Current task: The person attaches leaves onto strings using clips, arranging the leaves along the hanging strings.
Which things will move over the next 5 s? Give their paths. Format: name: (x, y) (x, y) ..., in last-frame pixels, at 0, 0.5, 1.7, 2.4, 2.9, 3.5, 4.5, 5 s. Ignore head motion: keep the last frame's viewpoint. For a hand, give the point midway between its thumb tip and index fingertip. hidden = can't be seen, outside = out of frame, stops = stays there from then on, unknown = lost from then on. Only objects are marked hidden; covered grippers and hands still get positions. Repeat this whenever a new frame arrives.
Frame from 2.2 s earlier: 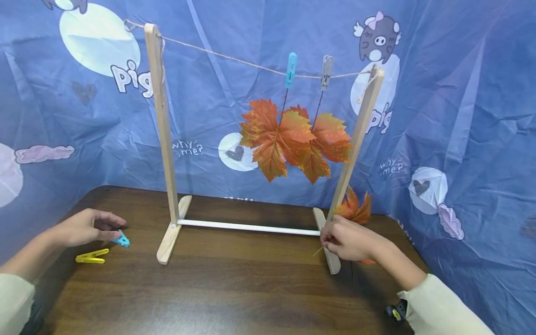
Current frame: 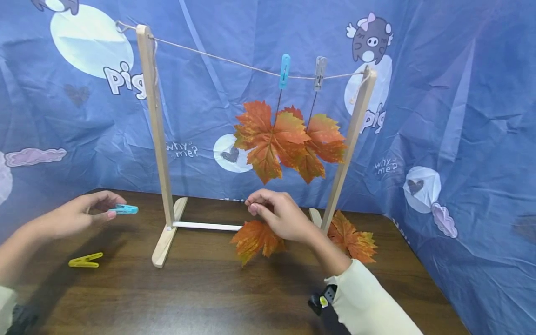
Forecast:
light blue clothespin: (125, 209) (146, 199) (184, 132) (206, 102) (213, 58) (236, 31) (237, 47) (239, 55)
orange maple leaf: (259, 239) (246, 231) (248, 202) (247, 181) (243, 166) (242, 160) stops
left hand: (127, 208) (147, 195) (185, 127) (204, 96) (209, 52) (232, 20) (237, 40) (241, 47)
right hand: (247, 205) (239, 197) (236, 165) (236, 143) (235, 127) (235, 116) stops

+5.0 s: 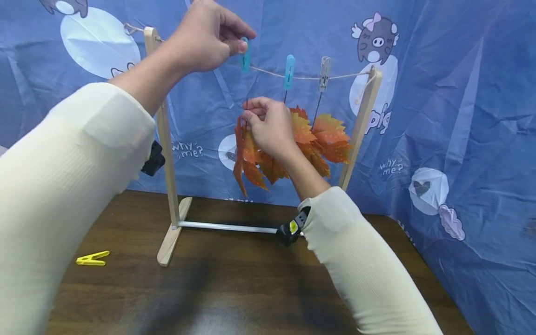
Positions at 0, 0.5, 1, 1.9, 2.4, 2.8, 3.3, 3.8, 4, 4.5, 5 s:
light blue clothespin: (245, 56) (247, 65) stops
orange maple leaf: (247, 157) (248, 151) (248, 145) (248, 140) stops
left hand: (247, 48) (249, 57) (250, 60) (252, 58) (243, 50) (231, 57) (197, 89) (150, 134) (141, 156) (130, 208) (119, 241)
right hand: (242, 114) (241, 108) (242, 99) (247, 98) (253, 98) (263, 103) (290, 126) (330, 157) (339, 172) (342, 216) (345, 250)

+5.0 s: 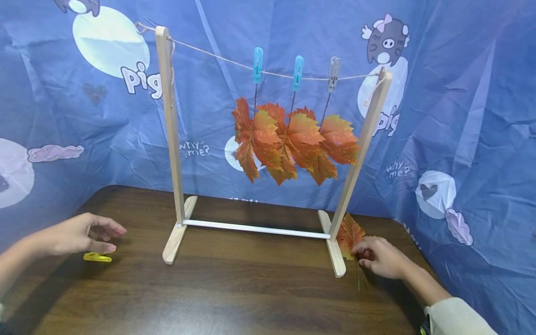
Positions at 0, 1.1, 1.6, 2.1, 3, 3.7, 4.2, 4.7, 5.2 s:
yellow clothespin: (98, 257) (106, 252) (113, 249) (132, 239) (158, 223) (173, 212) (183, 202) (188, 181) (194, 150)
orange maple leaf: (353, 238) (359, 246) (363, 261) (357, 265) (310, 261) (268, 246) (243, 237) (232, 218) (231, 209)
left hand: (125, 237) (127, 250) (135, 240) (143, 229) (161, 213) (175, 202) (183, 195) (188, 176) (193, 146)
right hand: (349, 252) (344, 254) (338, 246) (329, 239) (289, 223) (260, 211) (241, 206) (235, 191) (232, 182)

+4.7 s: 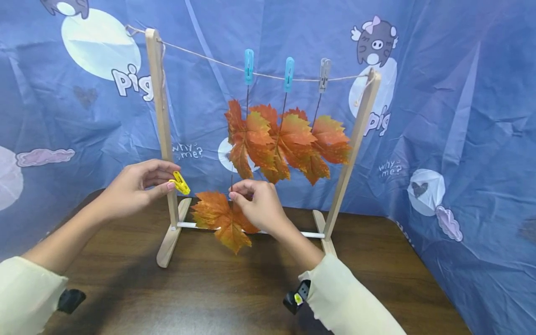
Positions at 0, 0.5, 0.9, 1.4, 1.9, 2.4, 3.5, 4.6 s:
yellow clothespin: (180, 183) (184, 152) (185, 145) (187, 122) (188, 99) (190, 65) (215, 43) (217, 60)
orange maple leaf: (224, 219) (222, 211) (228, 214) (222, 194) (216, 175) (215, 160) (213, 151) (215, 155)
left hand: (181, 178) (185, 148) (187, 140) (192, 117) (193, 93) (195, 56) (216, 34) (221, 51)
right hand: (229, 192) (226, 184) (230, 185) (226, 164) (221, 144) (221, 130) (223, 123) (221, 124)

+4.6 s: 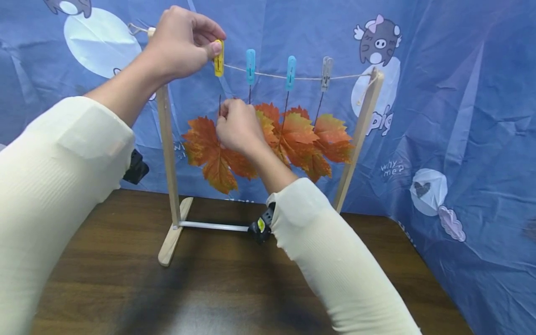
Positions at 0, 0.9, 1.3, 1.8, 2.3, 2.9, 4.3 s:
orange maple leaf: (216, 154) (209, 131) (210, 133) (212, 133) (212, 129) (212, 130) (222, 131)
left hand: (222, 50) (225, 54) (227, 53) (225, 54) (219, 50) (225, 52) (195, 94)
right hand: (222, 123) (219, 97) (220, 99) (221, 99) (218, 94) (220, 93) (273, 105)

